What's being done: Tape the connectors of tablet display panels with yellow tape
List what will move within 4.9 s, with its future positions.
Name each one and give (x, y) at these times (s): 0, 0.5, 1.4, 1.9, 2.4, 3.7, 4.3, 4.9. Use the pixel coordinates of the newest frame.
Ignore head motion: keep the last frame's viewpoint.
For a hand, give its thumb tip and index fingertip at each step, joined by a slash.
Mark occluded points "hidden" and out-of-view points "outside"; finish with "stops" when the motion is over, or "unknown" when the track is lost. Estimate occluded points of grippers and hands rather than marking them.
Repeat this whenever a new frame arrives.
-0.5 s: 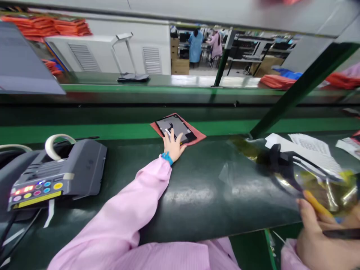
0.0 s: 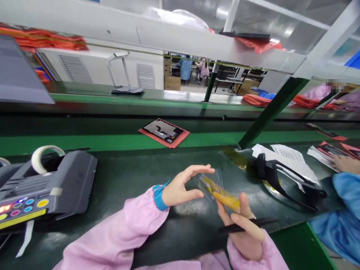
black tweezers: hidden hidden (208, 203) (200, 208) (197, 208) (196, 210) (202, 196) (200, 203)
clear film with yellow tape strips: hidden (187, 195) (183, 204) (178, 211) (177, 210) (181, 189) (183, 189) (182, 182)
left hand: (205, 198)/(211, 171) (181, 191)/(189, 183) (176, 198)/(181, 205) (172, 201)/(172, 215) (171, 203)/(164, 221) (167, 198)/(171, 202) (171, 194)/(165, 208) (163, 187)/(175, 175)

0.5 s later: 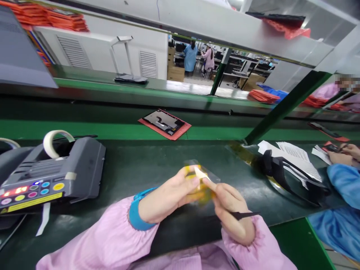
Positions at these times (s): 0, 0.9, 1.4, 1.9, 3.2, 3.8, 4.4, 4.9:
black tweezers: hidden (228, 191) (221, 195) (217, 195) (217, 198) (220, 185) (220, 191) (222, 191)
clear film with yellow tape strips: (198, 184) (187, 189) (182, 196) (179, 195) (183, 177) (186, 178) (186, 171) (186, 171)
left hand: (200, 179)/(202, 172) (192, 186)/(195, 193) (189, 188)/(187, 202) (186, 191)/(180, 207) (182, 186)/(185, 189) (185, 182)/(179, 195) (179, 174)/(190, 163) (179, 175)/(189, 163)

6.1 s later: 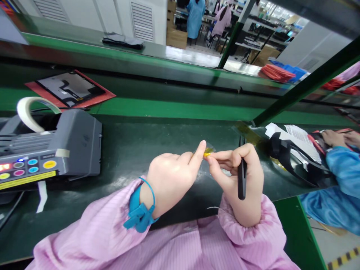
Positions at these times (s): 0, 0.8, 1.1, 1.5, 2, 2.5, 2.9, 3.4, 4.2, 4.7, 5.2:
black tweezers: (242, 167) (249, 174) (244, 176) (243, 175) (244, 173) (243, 167) (243, 169) (245, 166) (242, 163) (239, 162) (234, 160)
clear film with yellow tape strips: (207, 153) (204, 162) (200, 171) (198, 169) (200, 165) (200, 163) (201, 163) (203, 167) (201, 164) (203, 159) (203, 159)
left hand: (192, 159)/(203, 146) (200, 163)/(194, 174) (201, 161)/(201, 161) (201, 160)/(206, 164) (200, 164)/(205, 167) (202, 161)/(206, 164) (202, 162)/(206, 165) (205, 163)/(207, 168) (203, 159)/(205, 160) stops
right hand: (208, 161)/(234, 169) (212, 166)/(239, 174) (208, 166)/(235, 174) (208, 166)/(235, 174) (209, 163)/(235, 171) (208, 162)/(234, 166) (210, 161)/(234, 169) (211, 160)/(236, 165) (208, 161)/(234, 163) (207, 158)/(232, 161) (210, 157)/(229, 159)

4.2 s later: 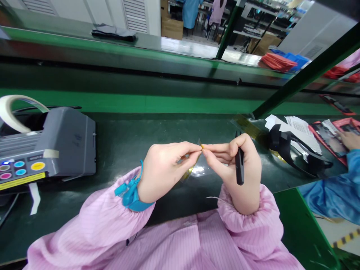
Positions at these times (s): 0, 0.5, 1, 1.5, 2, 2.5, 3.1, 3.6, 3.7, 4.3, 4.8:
black tweezers: (239, 158) (236, 158) (231, 155) (234, 155) (230, 157) (221, 155) (231, 148) (226, 154) (223, 155) (223, 151) (227, 151)
clear film with yellow tape strips: (196, 160) (197, 155) (198, 155) (194, 157) (195, 155) (193, 154) (193, 157) (190, 159) (189, 159) (190, 158) (188, 157)
left hand: (197, 156)/(200, 156) (196, 154)/(198, 154) (196, 154)/(198, 155) (201, 149)/(200, 149) (198, 151)/(199, 155) (196, 151)/(197, 154) (197, 151)/(198, 154) (196, 148)/(197, 152) (196, 149)/(197, 153) (195, 150)/(196, 153) (196, 145)/(196, 143)
right hand: (203, 157)/(231, 158) (202, 154)/(228, 157) (205, 152)/(225, 154) (203, 154)/(227, 156) (202, 151)/(224, 157) (200, 152)/(217, 154) (205, 147)/(224, 148) (200, 148)/(220, 150) (199, 149)/(218, 151) (198, 149)/(217, 149) (200, 148)/(223, 147)

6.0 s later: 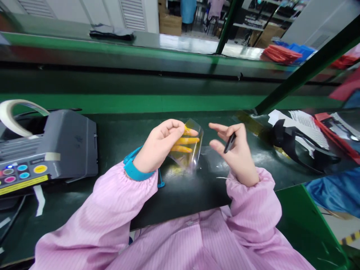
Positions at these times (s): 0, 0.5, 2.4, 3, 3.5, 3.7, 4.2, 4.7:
black tweezers: (230, 142) (222, 154) (234, 162) (245, 145) (256, 171) (266, 184) (301, 175) (338, 170)
clear film with yellow tape strips: (187, 146) (189, 155) (186, 151) (196, 128) (201, 135) (198, 138) (230, 140) (242, 132)
long yellow tape sheet: (251, 124) (251, 124) (251, 124) (240, 129) (241, 143) (241, 153) (250, 141) (279, 133)
left hand: (193, 130)/(185, 132) (170, 129)/(179, 116) (167, 148)/(164, 138) (190, 127)/(189, 118) (196, 114)/(198, 114) (186, 118)/(188, 115) (219, 124)/(219, 121) (222, 111)/(228, 115)
right hand: (209, 144)/(227, 139) (212, 164)/(223, 148) (232, 157)/(234, 146) (239, 142)/(245, 136) (241, 183)/(248, 167) (261, 181)/(259, 181) (292, 167)/(290, 171) (322, 157)/(328, 162)

